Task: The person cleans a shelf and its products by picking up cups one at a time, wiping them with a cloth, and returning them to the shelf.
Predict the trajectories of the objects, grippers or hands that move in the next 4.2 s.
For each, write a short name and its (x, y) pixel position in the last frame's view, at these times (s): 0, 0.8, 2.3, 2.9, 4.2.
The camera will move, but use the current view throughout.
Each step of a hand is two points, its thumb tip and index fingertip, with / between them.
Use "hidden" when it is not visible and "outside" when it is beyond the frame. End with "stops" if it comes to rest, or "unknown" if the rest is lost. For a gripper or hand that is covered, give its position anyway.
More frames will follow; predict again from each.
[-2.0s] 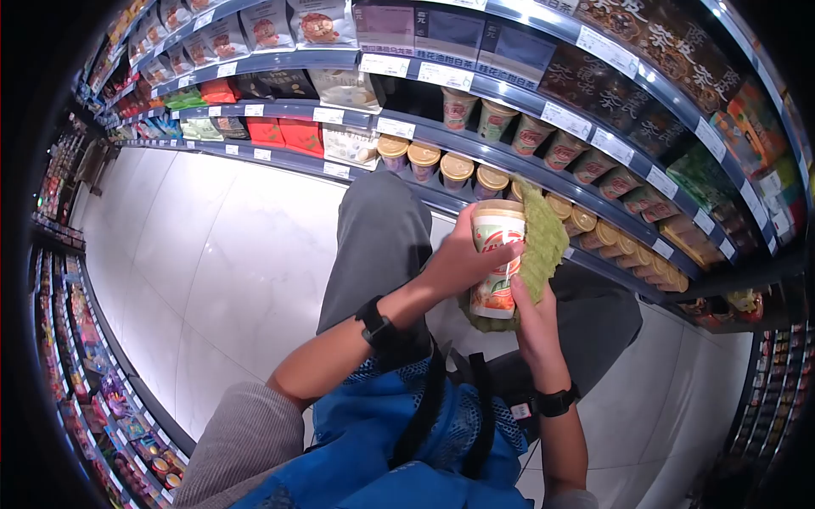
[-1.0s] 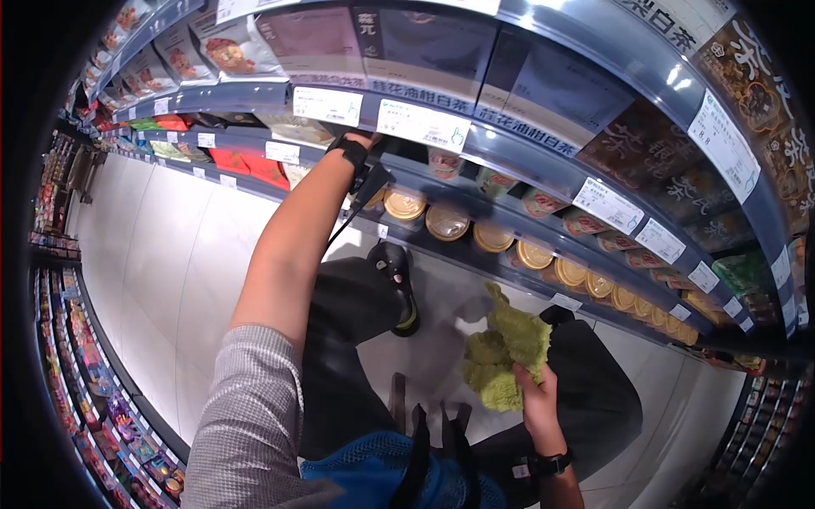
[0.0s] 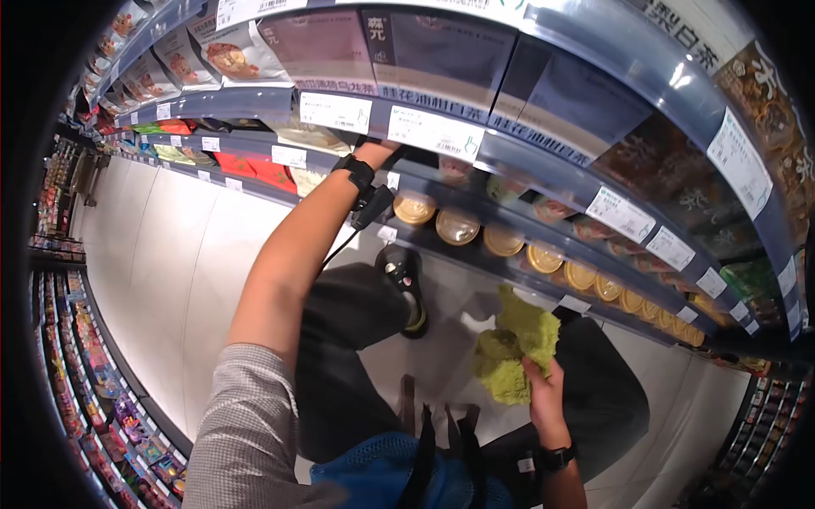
green cleaning cloth: (516, 346) (518, 357) (561, 341) (542, 344) (481, 271)
milk tea cup with gold lid: hidden (394, 139) (370, 142) stops
milk tea cup with gold lid: (455, 168) (455, 168) (463, 170) (424, 157) (416, 156)
right hand: (526, 359)/(524, 348) (529, 374)/(531, 357) (582, 337)/(575, 322) (561, 342)/(553, 327) (495, 213)/(524, 199)

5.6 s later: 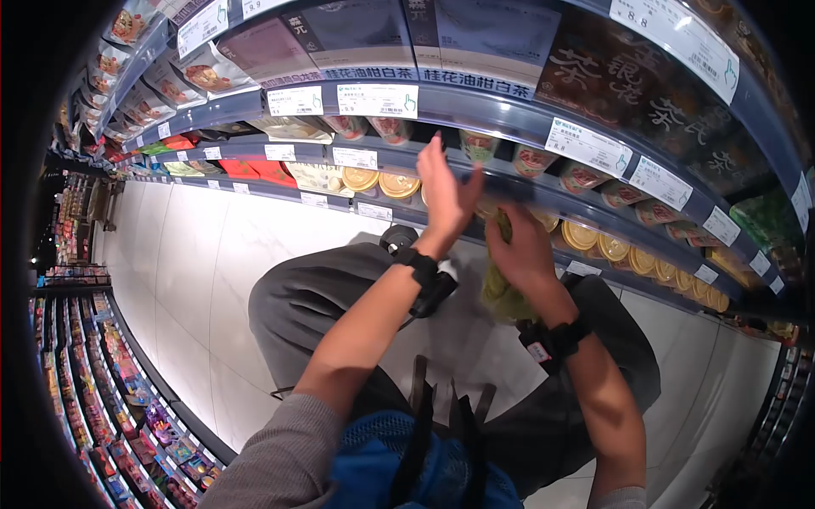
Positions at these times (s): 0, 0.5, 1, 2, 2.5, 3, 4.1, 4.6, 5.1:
green cleaning cloth: (502, 282) (494, 256) (486, 273) (498, 255) (507, 229) (504, 217) (488, 210) (489, 218) (605, 309)
green milk tea cup with gold lid: (479, 145) (463, 142) (472, 173) (449, 134) (439, 136) (438, 136) (444, 133) stops
milk tea cup with gold lid: (532, 159) (532, 159) (532, 159) (532, 159) (532, 159) (533, 159) (506, 151) (501, 145) (501, 145)
left hand: (482, 168)/(442, 138) (473, 130)/(439, 110) (490, 180)/(478, 165) (472, 136)/(455, 128) (456, 144)/(424, 129) (457, 140)/(422, 123) (411, 127)/(375, 116) (412, 151)/(363, 142) (594, 198)/(561, 165)
right hand: (494, 223)/(499, 205) (496, 199)/(505, 181) (471, 214)/(500, 179) (488, 227)/(509, 196) (519, 182)/(556, 171) (512, 156)/(545, 162) (488, 155)/(519, 162) (490, 165)/(525, 153) (630, 254)/(632, 249)

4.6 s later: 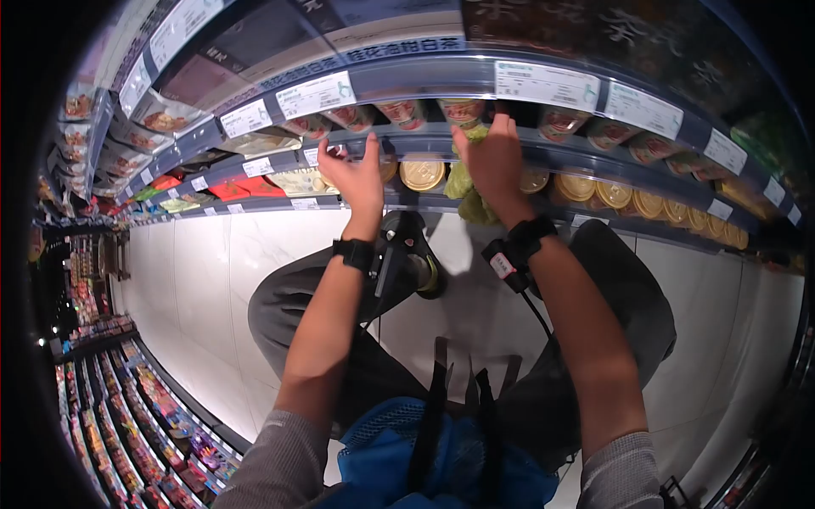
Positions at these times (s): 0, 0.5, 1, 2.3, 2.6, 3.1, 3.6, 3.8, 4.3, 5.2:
green cleaning cloth: (467, 186) (610, 263) (636, 255) (624, 264) (617, 261) (611, 268) (657, 310) (675, 297) (675, 295) (631, 266)
milk tea cup with gold lid: (560, 122) (564, 117) (542, 105) (519, 110) stops
green and white milk tea cup with gold lid: (611, 131) (611, 131) (611, 131) (611, 131) (611, 119) (618, 171) (668, 254) (682, 238) (684, 237) (644, 189)
left hand: (374, 135)/(326, 139) (575, 142)/(530, 114) (570, 125)/(524, 109) (620, 169)/(590, 129) (633, 141)/(597, 121) (632, 194)/(613, 173) (604, 92)/(594, 66) (594, 67)/(577, 54) (597, 68)/(581, 61) (586, 130)/(562, 108)
right hand: (455, 131)/(491, 110) (627, 197)/(629, 191) (658, 194)/(662, 188) (644, 203)/(645, 195) (634, 202)/(634, 193) (641, 189)/(641, 177) (677, 253)/(679, 231) (689, 245)/(691, 218) (690, 242)/(694, 220) (641, 191)/(662, 176)

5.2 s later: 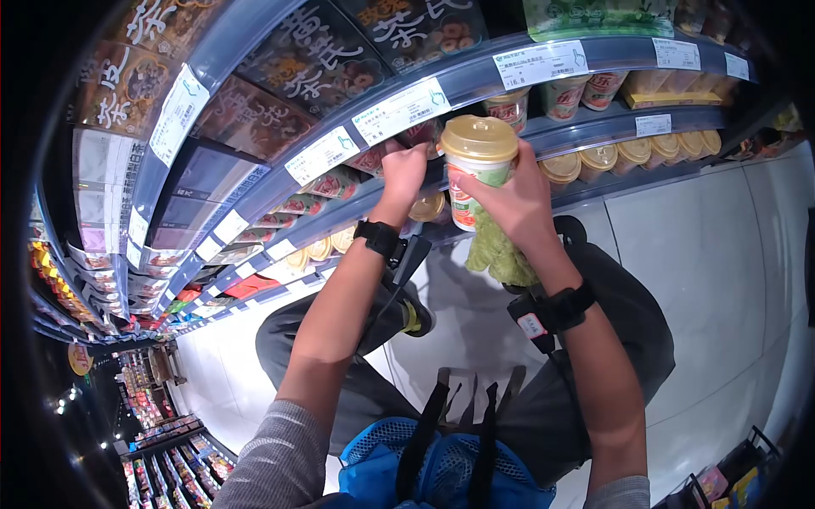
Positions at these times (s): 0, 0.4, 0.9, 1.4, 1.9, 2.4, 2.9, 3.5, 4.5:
green cleaning cloth: (499, 252) (509, 256) (508, 254) (507, 255) (515, 254) (522, 258) (575, 251) (563, 254) (599, 142)
green and white milk tea cup with gold lid: (478, 169) (497, 174) (498, 172) (496, 172) (500, 171) (510, 172) (573, 160) (552, 163) (502, 182)
left hand: (429, 143)/(408, 136) (449, 128)/(417, 121) (446, 131)/(401, 123) (439, 124)/(408, 127) (438, 139)/(401, 140) (440, 144)/(400, 148) (526, 117)/(493, 102) (530, 115)/(497, 103) (520, 198)/(498, 160)
right hand: (457, 178)/(505, 141) (478, 181)/(523, 148) (481, 182)/(522, 147) (482, 182)/(518, 146) (486, 182)/(522, 147) (494, 182)/(532, 151) (558, 167)/(596, 144) (535, 175)/(573, 148) (587, 91)/(612, 75)

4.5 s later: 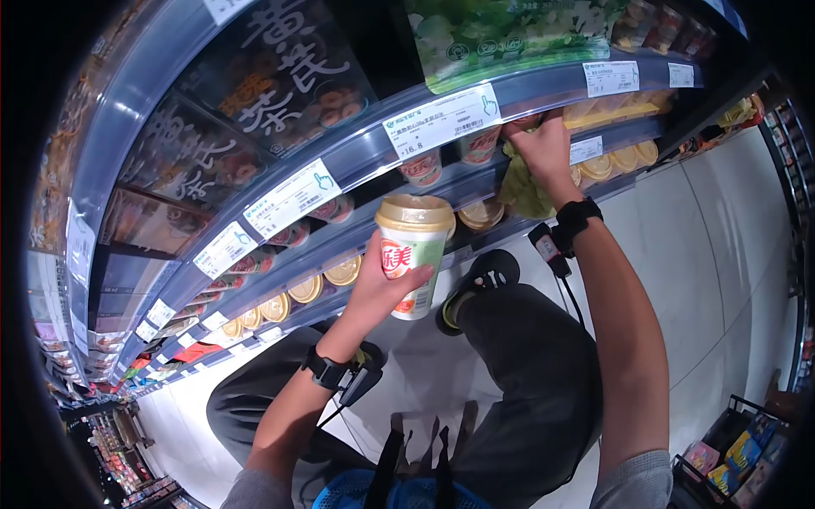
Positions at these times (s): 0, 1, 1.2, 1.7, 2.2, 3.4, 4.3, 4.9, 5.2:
green cleaning cloth: (522, 181) (520, 185) (519, 187) (516, 208) (485, 204) (441, 231) (456, 234) (535, 203) (533, 204)
green and white milk tea cup with gold lid: (411, 255) (398, 265) (398, 264) (397, 268) (394, 273) (378, 270) (376, 204) (373, 209) (376, 196)
left hand: (432, 270)/(408, 226) (410, 275)/(404, 243) (409, 272)/(403, 242) (408, 275)/(403, 245) (401, 279)/(397, 247) (398, 285)/(377, 252) (400, 197)/(357, 194) (402, 210)/(356, 201) (399, 186)/(352, 184)
right hand: (507, 127)/(536, 105) (513, 125)/(552, 119) (515, 125)/(553, 117) (498, 159)/(526, 131) (466, 142)/(506, 117) (419, 173)/(452, 152) (434, 170)/(449, 157) (443, 154)/(449, 149) (442, 154)/(446, 149)

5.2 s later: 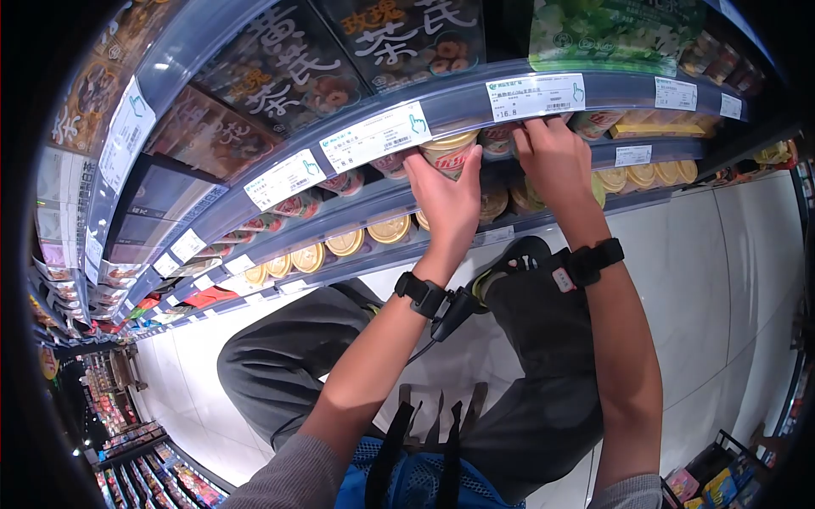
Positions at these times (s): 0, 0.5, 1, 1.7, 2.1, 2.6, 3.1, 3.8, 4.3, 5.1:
green cleaning cloth: (595, 191) (589, 194) (586, 192) (521, 218) (399, 240) (384, 242) (391, 222) (385, 229) (384, 230) (518, 183)
milk tea cup with gold lid: hidden hidden hidden (290, 205) (290, 205) (290, 205) (290, 205) (286, 208) (287, 206) (327, 190)
left hand: (475, 149)/(428, 139) (468, 136)/(440, 134) (458, 141)/(422, 132) (368, 184)/(334, 176) (362, 153)/(329, 145) (351, 167)/(341, 158) (307, 220)/(302, 214) (307, 195)/(277, 203) (311, 197)/(280, 204) (408, 139)/(400, 121)
right hand: (519, 129)/(523, 125) (517, 132)/(522, 129) (515, 130)/(525, 129) (435, 176)/(434, 163) (380, 176)/(399, 171) (361, 184)/(374, 163) (334, 197)/(355, 162) (330, 198)/(346, 170) (332, 201)/(350, 176) (435, 177)/(412, 151)

